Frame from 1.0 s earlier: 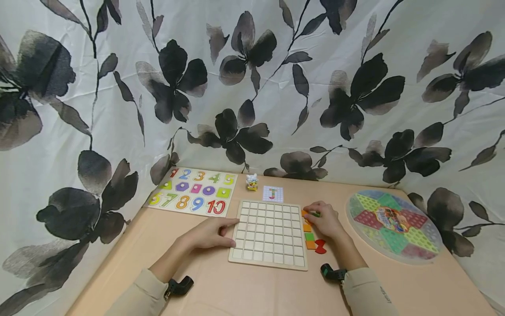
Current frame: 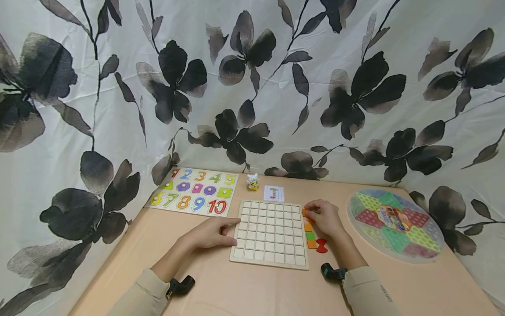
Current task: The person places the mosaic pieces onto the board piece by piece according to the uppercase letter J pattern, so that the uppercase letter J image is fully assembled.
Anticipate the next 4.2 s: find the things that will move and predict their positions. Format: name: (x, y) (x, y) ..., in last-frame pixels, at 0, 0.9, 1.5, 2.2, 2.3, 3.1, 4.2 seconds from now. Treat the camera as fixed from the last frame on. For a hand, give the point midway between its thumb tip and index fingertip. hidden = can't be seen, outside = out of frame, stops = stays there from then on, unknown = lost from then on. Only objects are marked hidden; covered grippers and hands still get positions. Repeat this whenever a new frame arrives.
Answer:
orange square tile: (305, 212) (303, 211) (296, 204) (277, 205) (276, 205) (265, 209) (262, 212)
right hand: (305, 211) (302, 208) (295, 204) (276, 207) (275, 207) (263, 211) (261, 214)

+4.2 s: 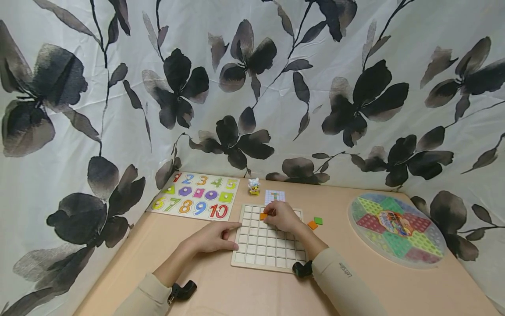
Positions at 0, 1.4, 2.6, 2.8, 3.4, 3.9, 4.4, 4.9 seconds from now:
right hand: (262, 218) (276, 210) (314, 208) (316, 211) (317, 218) stops

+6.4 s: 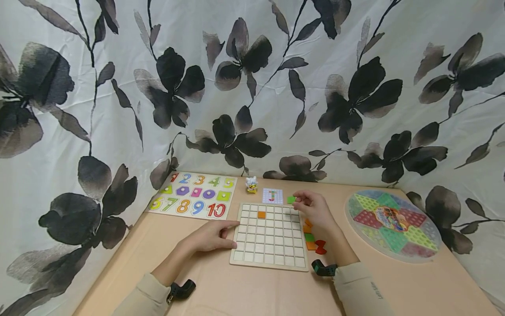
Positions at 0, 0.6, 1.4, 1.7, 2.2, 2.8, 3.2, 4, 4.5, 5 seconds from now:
green square tile: (291, 200) (279, 206) (272, 212) (271, 214) stops
right hand: (292, 201) (279, 207) (271, 214) (270, 215) (269, 216) (270, 217) (270, 217) (274, 209) (281, 204) (293, 205)

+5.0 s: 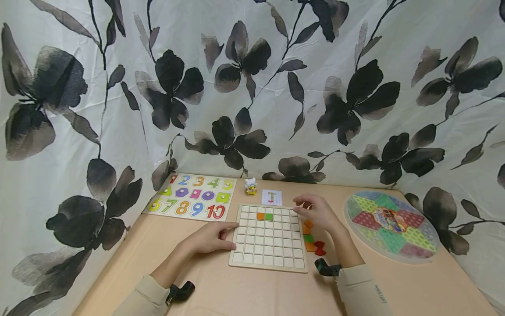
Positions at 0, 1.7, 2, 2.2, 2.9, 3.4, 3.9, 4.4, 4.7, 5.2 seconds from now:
orange square tile: (309, 224) (308, 223) (309, 223) (309, 223) (307, 218) (297, 212) (289, 211) (283, 211) (282, 212) (279, 215)
right hand: (292, 207) (308, 225) (309, 224) (309, 223) (306, 216) (297, 211) (289, 210) (282, 211) (280, 213) (278, 216)

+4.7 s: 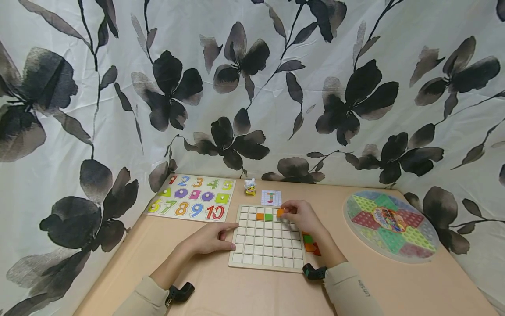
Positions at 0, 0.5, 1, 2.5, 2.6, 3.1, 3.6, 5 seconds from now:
right hand: (279, 213) (277, 216) (276, 218) (279, 216) (280, 215) (285, 212) (293, 215) (302, 230)

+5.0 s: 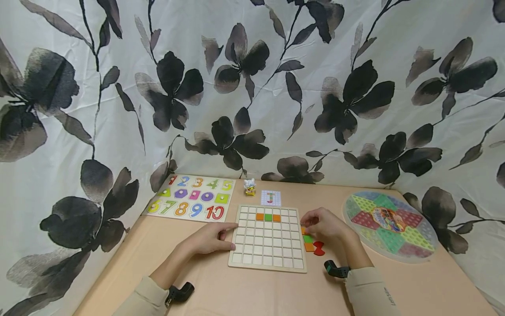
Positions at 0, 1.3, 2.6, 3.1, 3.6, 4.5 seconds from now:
orange square tile: (305, 231) (305, 231) (304, 225) (296, 219) (287, 215) (273, 219)
right hand: (301, 229) (302, 232) (302, 221) (296, 218) (287, 215) (273, 221)

